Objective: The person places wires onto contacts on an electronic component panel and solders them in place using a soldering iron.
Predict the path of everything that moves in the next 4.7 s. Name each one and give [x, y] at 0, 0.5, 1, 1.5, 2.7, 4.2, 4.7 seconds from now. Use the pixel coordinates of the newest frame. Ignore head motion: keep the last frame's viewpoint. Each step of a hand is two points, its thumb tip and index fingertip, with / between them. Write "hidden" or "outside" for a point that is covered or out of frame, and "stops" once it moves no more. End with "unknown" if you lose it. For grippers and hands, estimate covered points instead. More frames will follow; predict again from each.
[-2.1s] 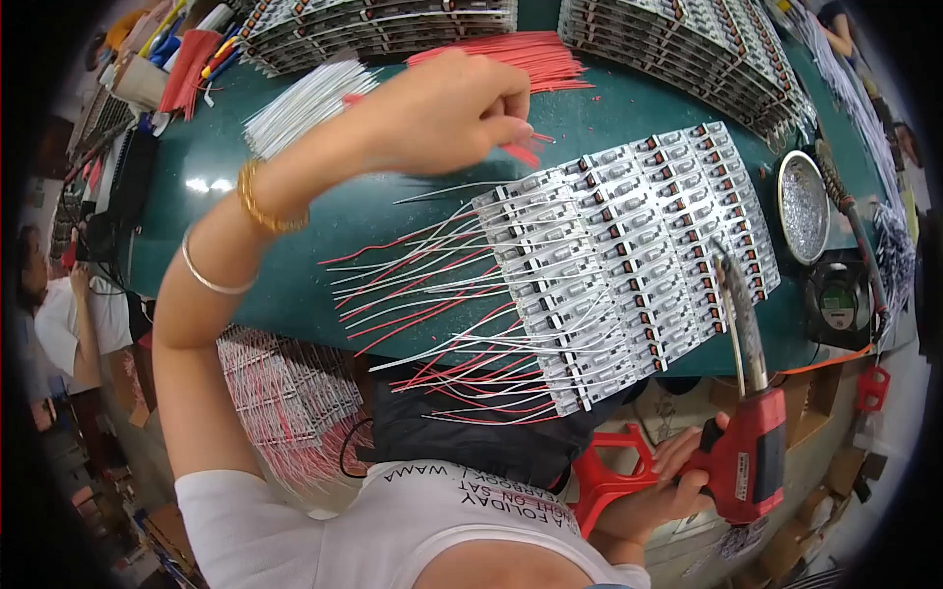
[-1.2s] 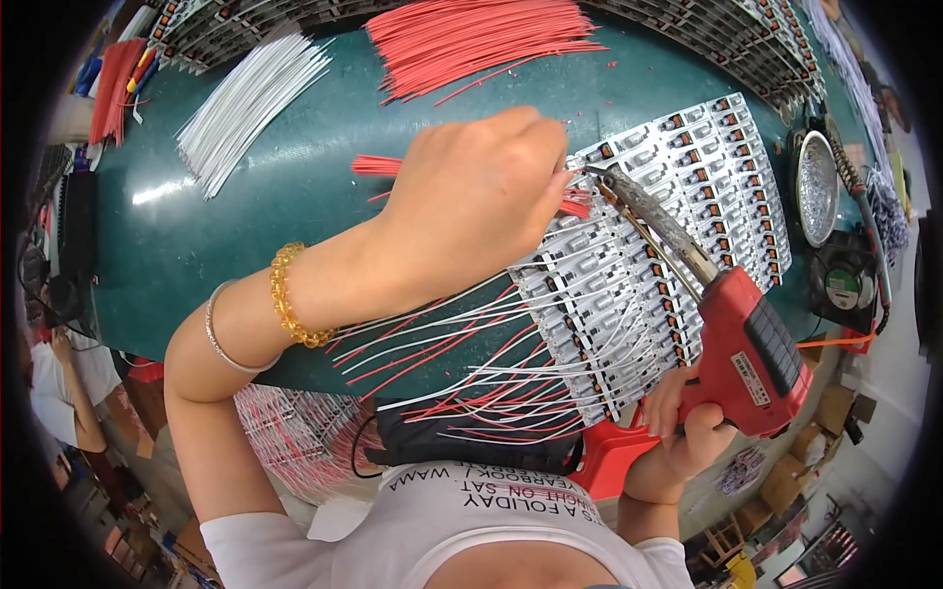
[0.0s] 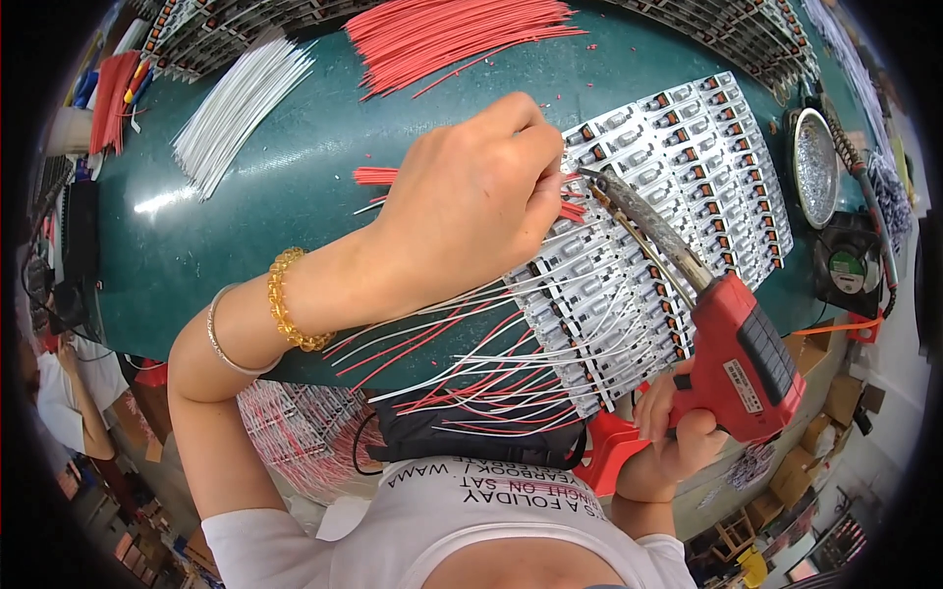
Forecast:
red soldering gun: [729, 324] [741, 336] [739, 354] [741, 358] [732, 369] [729, 383] [734, 394]
bundle of red wires: [471, 191] [473, 189] [480, 209] [480, 207] [494, 225] [501, 238] [499, 237]
left hand: [543, 176]/[531, 173] [545, 178]/[534, 172] [554, 195]/[543, 192] [554, 192]/[542, 192] [564, 213]/[558, 209] [575, 226]/[564, 225] [577, 227]/[566, 226]
right hand: [709, 422]/[682, 342] [714, 431]/[687, 335] [718, 447]/[690, 350] [707, 449]/[691, 360] [712, 462]/[681, 370] [699, 470]/[679, 390] [695, 478]/[690, 380]

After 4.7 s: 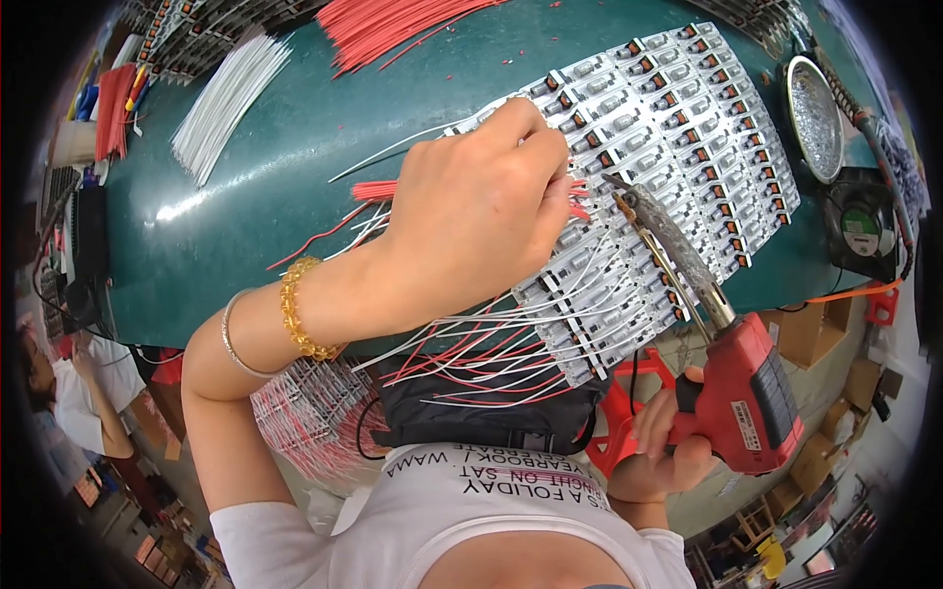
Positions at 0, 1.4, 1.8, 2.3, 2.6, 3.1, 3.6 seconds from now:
red soldering gun: [743, 361] [743, 377] [739, 388] [737, 386] [743, 398] [732, 404] [732, 407]
bundle of red wires: [471, 197] [489, 216] [492, 234] [492, 234] [498, 232] [506, 258] hidden
left hand: [553, 182]/[540, 181] [563, 204]/[560, 198] [570, 223]/[563, 223] [569, 218]/[563, 219] [572, 219]/[566, 216] [580, 247]/[577, 246] unknown
right hand: [700, 457]/[694, 348] [703, 469]/[697, 363] [701, 474]/[694, 378] [699, 472]/[690, 379] [696, 478]/[701, 378] [698, 483]/[686, 406] [691, 486]/[689, 393]

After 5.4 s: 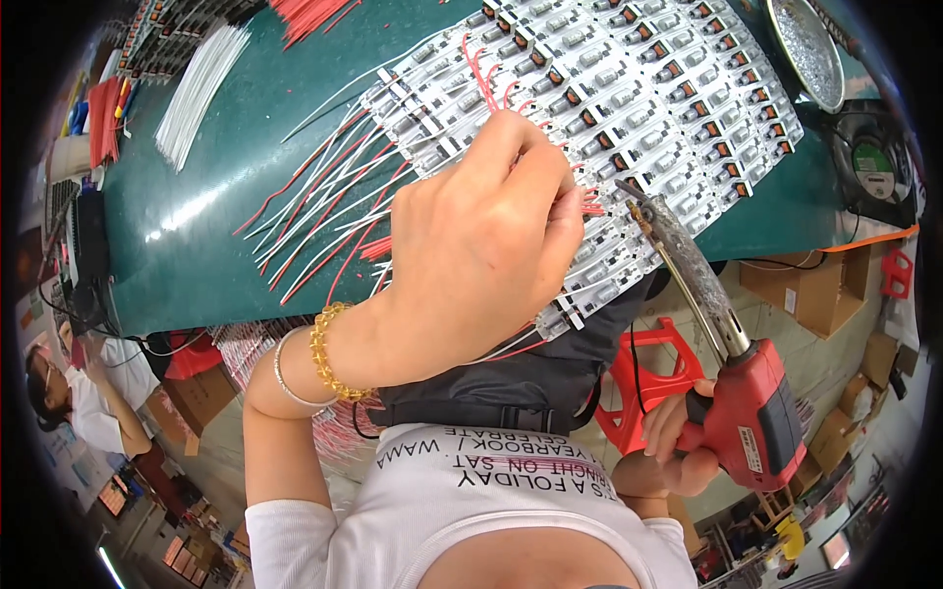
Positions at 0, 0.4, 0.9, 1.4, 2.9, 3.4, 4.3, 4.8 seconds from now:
red soldering gun: [751, 386] [739, 374] [753, 383] [757, 404] [747, 411] [750, 416] [744, 424] [743, 431]
bundle of red wires: [479, 225] [478, 223] [478, 224] [486, 241] [489, 258] stops
left hand: [550, 195]/[545, 193] [553, 189]/[548, 191] [558, 192]/[550, 190] [572, 218]/[570, 213] [576, 236]/[579, 230] [582, 234]/[582, 231] [589, 256]/[596, 250] [588, 255]/[594, 253]
right hand: [714, 474]/[701, 365] [697, 466]/[695, 354] [711, 471]/[703, 362] [717, 499]/[725, 383] [718, 499]/[717, 395] [712, 498]/[708, 399] [706, 510]/[707, 413] [698, 516]/[698, 419]

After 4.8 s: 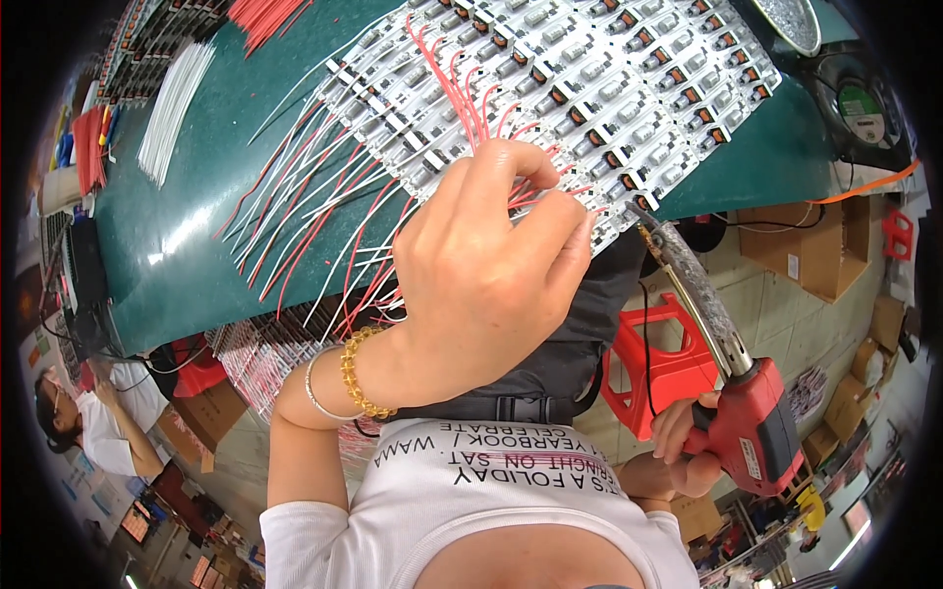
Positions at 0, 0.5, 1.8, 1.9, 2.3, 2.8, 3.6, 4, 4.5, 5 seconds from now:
red soldering gun: [751, 399] [764, 389] [772, 395] [763, 400] [746, 401] [747, 408] [851, 404] hidden [920, 318] [898, 294]
bundle of red wires: [477, 243] [449, 213] [303, 218] stops
white electronic component panel: [551, 80] [551, 80] [551, 80] [551, 80] [551, 80] [551, 80] [451, 126] [490, 92] stops
left hand: [560, 219]/[563, 214] [516, 172]/[528, 151] [479, 219]/[483, 218] [584, 253]/[589, 250] [585, 245]/[590, 242] unknown
right hand: [710, 495]/[702, 389] [721, 481]/[716, 363] [730, 475]/[722, 375] [719, 480]/[716, 384] [702, 487]/[701, 397] [703, 495]/[704, 396] [791, 472]/[837, 360] unknown

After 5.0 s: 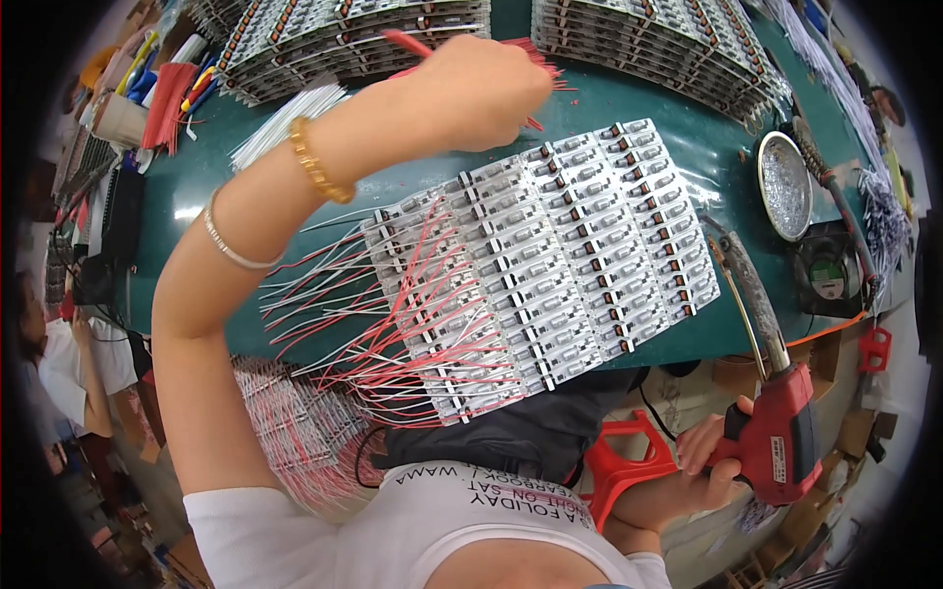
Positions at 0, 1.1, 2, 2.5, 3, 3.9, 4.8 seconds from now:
red soldering gun: [779, 409] [675, 279] [692, 295] [686, 300] [687, 310] [707, 328] [672, 303]
bundle of red wires: [466, 78] [448, 184] [449, 181] [452, 193] [452, 193] [457, 199] [450, 193]
left hand: [510, 113]/[495, 108] [507, 174]/[493, 170] [511, 174]/[497, 170] [513, 185]/[497, 182] stops
right hand: [735, 474]/[751, 385] [660, 363]/[641, 326] [674, 384]/[660, 312] [670, 387]/[645, 327] [658, 389]/[648, 326] [685, 415]/[659, 335] [648, 386]/[643, 324]

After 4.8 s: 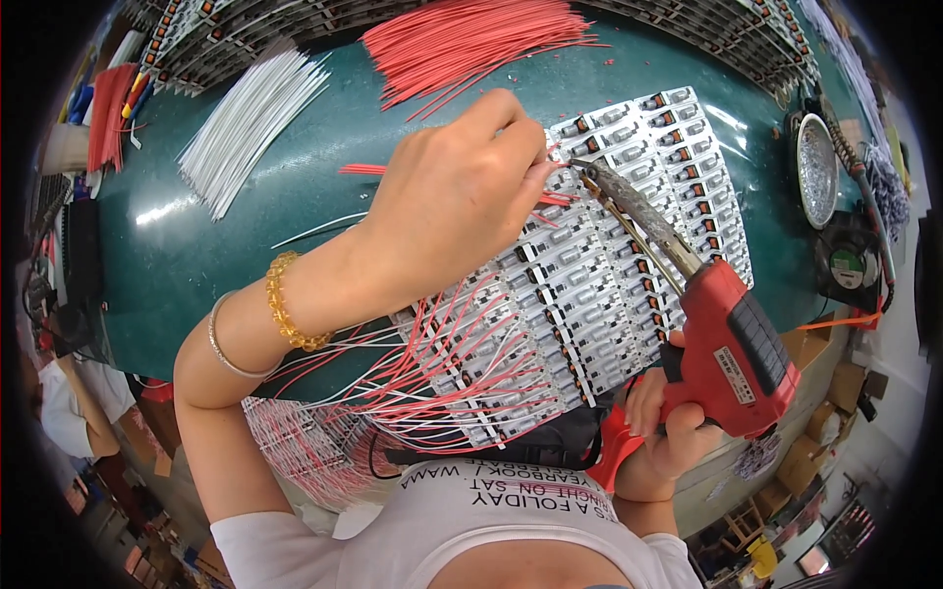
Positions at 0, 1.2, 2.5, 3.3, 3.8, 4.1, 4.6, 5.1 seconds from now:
red soldering gun: [721, 314] [731, 335] [747, 364] [715, 359] [715, 360] [716, 361] [735, 376] [726, 378]
bundle of red wires: [457, 180] [473, 201] [479, 213] [473, 215] [473, 214] [474, 214] [485, 218] [485, 230]
left hand: [538, 169]/[524, 161] [555, 185]/[545, 183] [559, 205]/[555, 193] [546, 201]/[543, 195] [549, 203]/[544, 196] [551, 201]/[545, 196] [561, 213]/[559, 204] [566, 225]/[558, 221]
right hand: [698, 416]/[681, 325] [718, 435]/[680, 349] [716, 458]/[694, 358] [688, 450]/[668, 374] unknown

